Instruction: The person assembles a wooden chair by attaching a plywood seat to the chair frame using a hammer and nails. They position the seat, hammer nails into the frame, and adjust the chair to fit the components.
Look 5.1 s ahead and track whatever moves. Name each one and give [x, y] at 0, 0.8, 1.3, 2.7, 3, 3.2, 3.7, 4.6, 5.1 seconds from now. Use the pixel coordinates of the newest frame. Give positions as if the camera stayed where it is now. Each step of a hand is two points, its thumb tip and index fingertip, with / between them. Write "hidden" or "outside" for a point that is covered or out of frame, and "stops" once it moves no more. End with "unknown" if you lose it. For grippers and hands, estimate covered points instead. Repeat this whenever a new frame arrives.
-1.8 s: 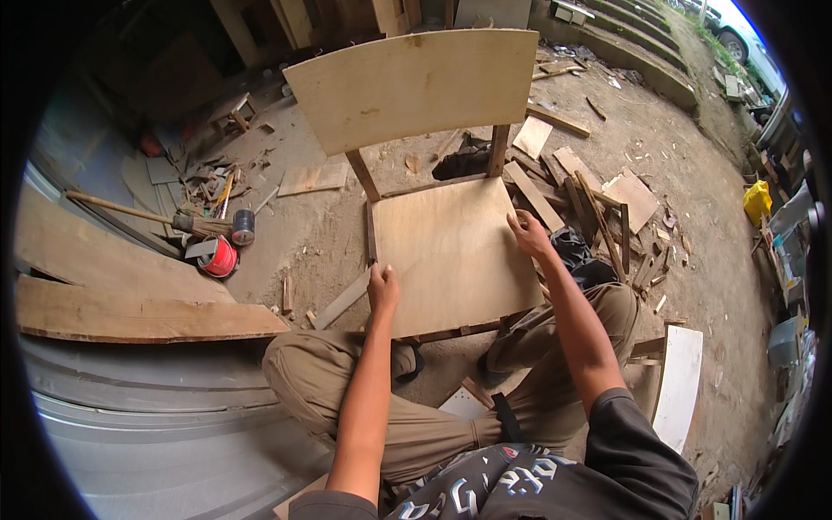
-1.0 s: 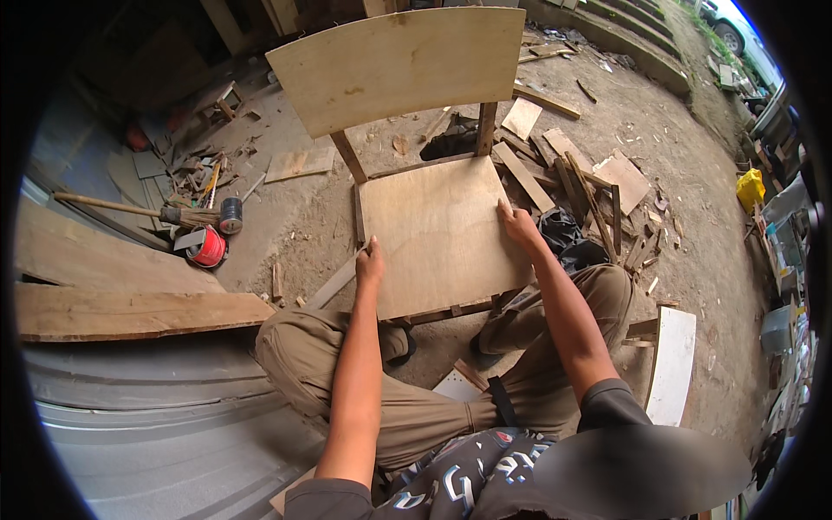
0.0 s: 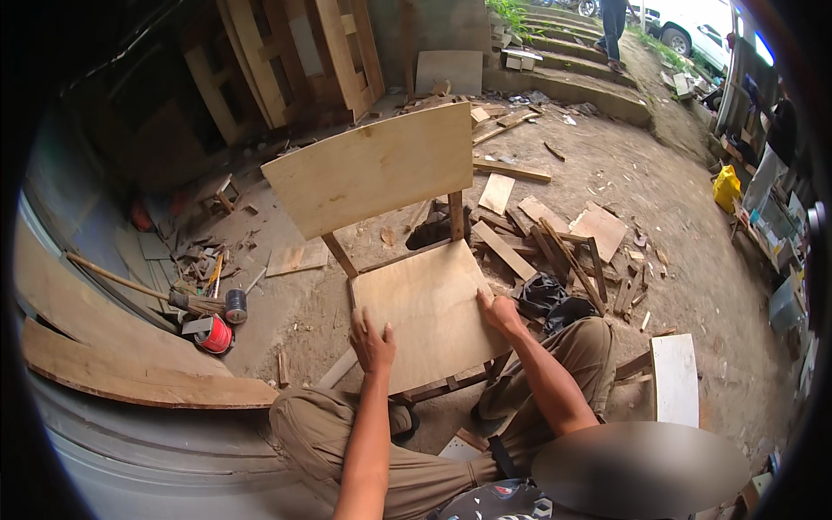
small metal nail: hidden hidden hidden [515, 303] [515, 330] [511, 333] [507, 337] [503, 335] [501, 337]
left hand: [388, 325]/[368, 312] [470, 289]/[456, 269] [478, 301]/[468, 282] [490, 299]/[475, 278] [490, 294]/[477, 275] [482, 289]/[471, 272] [485, 291]/[475, 274] [495, 338]/[499, 328] [495, 345]/[500, 337]
right hand: [479, 290]/[495, 310] [546, 263]/[546, 278] [565, 328]/[566, 326] [525, 300]/[527, 302] [519, 330]/[521, 330] [513, 335]/[514, 332] [509, 339]/[512, 333] stops

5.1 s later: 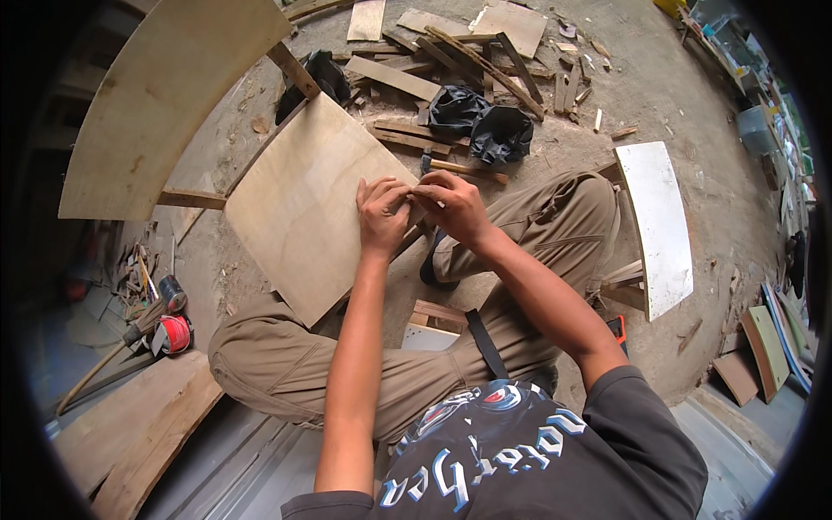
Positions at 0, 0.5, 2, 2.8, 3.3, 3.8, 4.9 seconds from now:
claw hammer with wooden handle: [454, 168] [454, 168] [441, 167] [449, 217] [460, 229] [458, 215] [461, 226]
small metal nail: [410, 192] [417, 201] [407, 212] [421, 191] [423, 197] stops
left hand: [408, 202]/[409, 191] [413, 203]/[412, 198] [404, 216]/[403, 208] [425, 202]/[422, 195] [425, 201]/[423, 196] [422, 198]/[419, 193] [429, 201]/[425, 193]
right hand: [418, 201]/[414, 191] [448, 145]/[457, 147] [446, 176]/[446, 171] [481, 267]/[483, 244] [486, 270]/[489, 243] [484, 264]/[486, 240] [483, 267]/[484, 248]

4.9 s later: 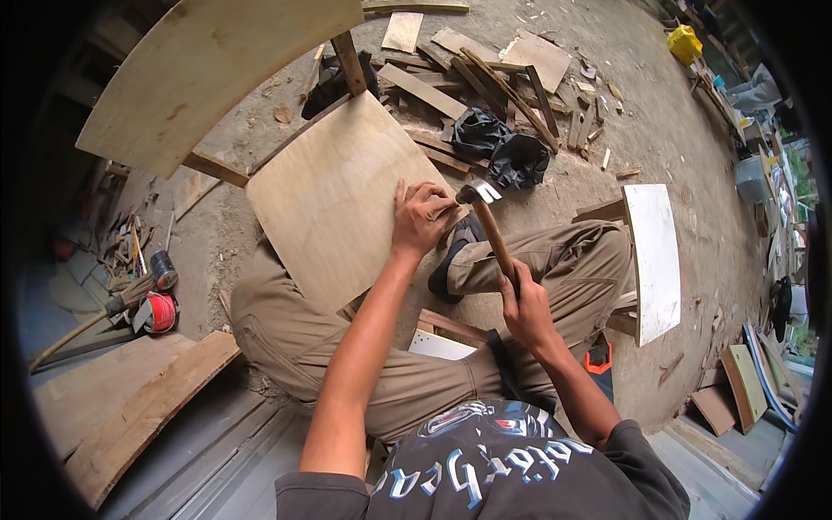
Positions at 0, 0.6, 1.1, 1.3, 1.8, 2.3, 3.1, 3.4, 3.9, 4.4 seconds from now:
claw hammer with wooden handle: [494, 237] [493, 237] [507, 227] [493, 238] [505, 230] [495, 241] [497, 250] [509, 234] [504, 241] [485, 260]
left hand: [457, 211]/[454, 203] [456, 211]/[455, 205] [456, 211]/[454, 205] [456, 211]/[454, 207] [449, 207]/[452, 199] [442, 198]/[444, 179] [441, 200]/[448, 181] [439, 199]/[446, 179] [432, 201]/[444, 178] [431, 205]/[444, 178]
right hand: [505, 278]/[507, 261] [507, 281]/[512, 257] [513, 278]/[519, 253] [508, 280]/[513, 255] [511, 279]/[516, 253] [503, 286]/[510, 258] [501, 292]/[508, 271] [506, 287]/[516, 261] [505, 290]/[512, 270] [493, 300]/[497, 282]

